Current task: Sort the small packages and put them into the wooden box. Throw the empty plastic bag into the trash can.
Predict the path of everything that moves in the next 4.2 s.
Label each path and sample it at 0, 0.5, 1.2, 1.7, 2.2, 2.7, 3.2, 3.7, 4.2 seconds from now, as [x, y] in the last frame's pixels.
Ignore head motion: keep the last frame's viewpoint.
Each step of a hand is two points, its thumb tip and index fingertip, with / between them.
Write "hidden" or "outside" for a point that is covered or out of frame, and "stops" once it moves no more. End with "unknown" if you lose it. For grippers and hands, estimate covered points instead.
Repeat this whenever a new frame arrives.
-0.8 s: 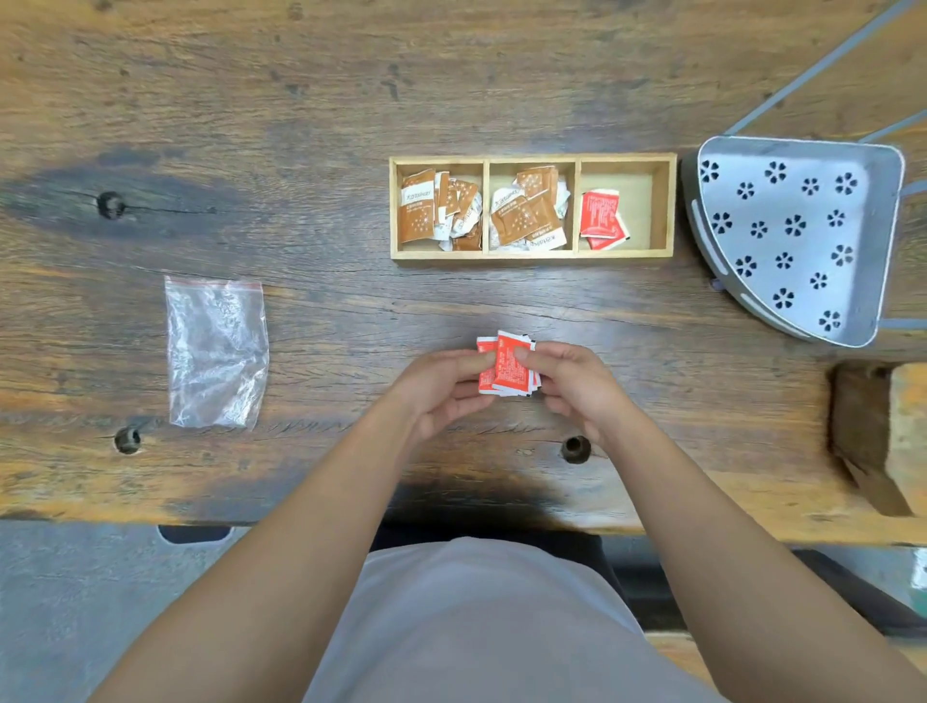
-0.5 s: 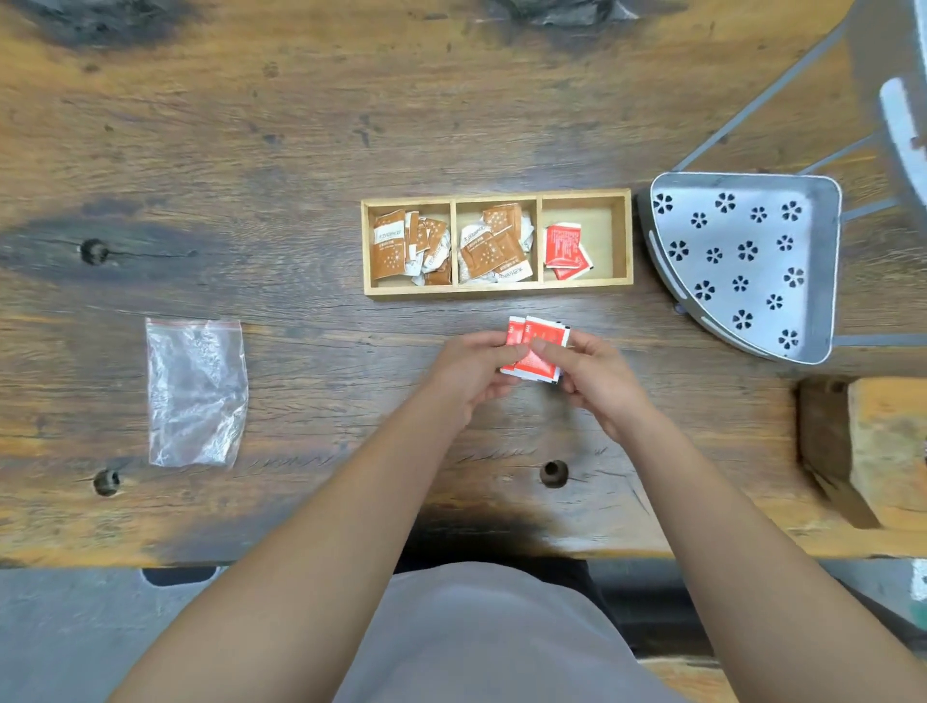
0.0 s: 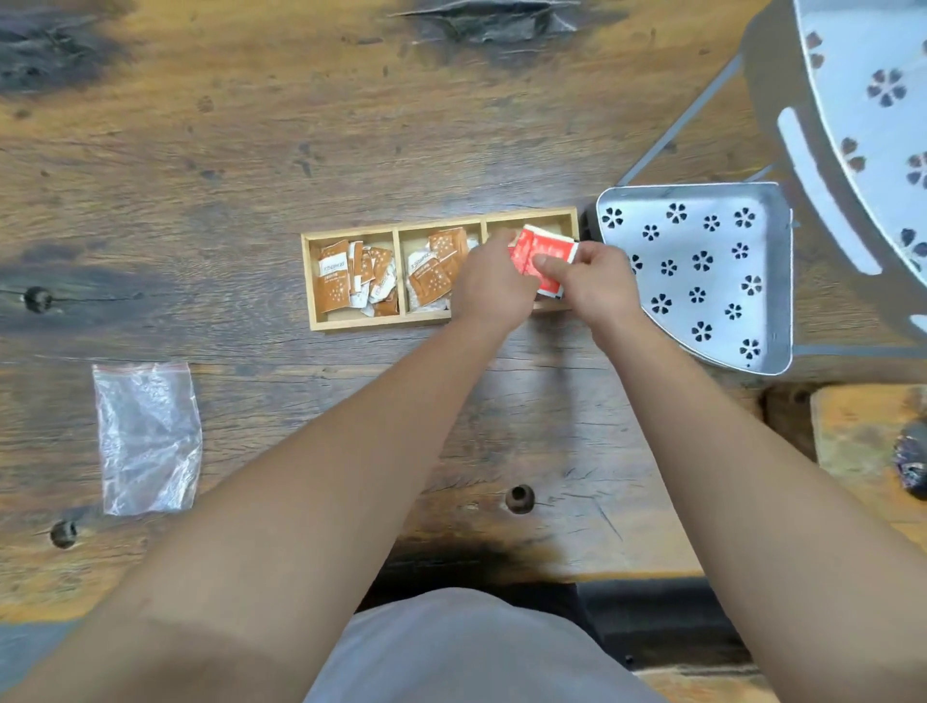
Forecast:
clear plastic zip bag: [148, 438] [148, 438] [148, 438] [148, 438] [148, 438] [138, 430] [70, 491] outside outside
left hand: [533, 276]/[527, 253] [521, 273]/[502, 255] [481, 370]/[486, 374] [288, 544]/[292, 540] [168, 556]/[190, 552] [100, 497]/[127, 495] [27, 553]/[13, 559] outside outside
right hand: [534, 257]/[556, 278] [527, 263]/[559, 274] [519, 343]/[518, 341] [371, 481]/[365, 487] [221, 505]/[227, 497] [175, 444]/[181, 455] [101, 477]/[121, 465] [0, 569]/outside outside

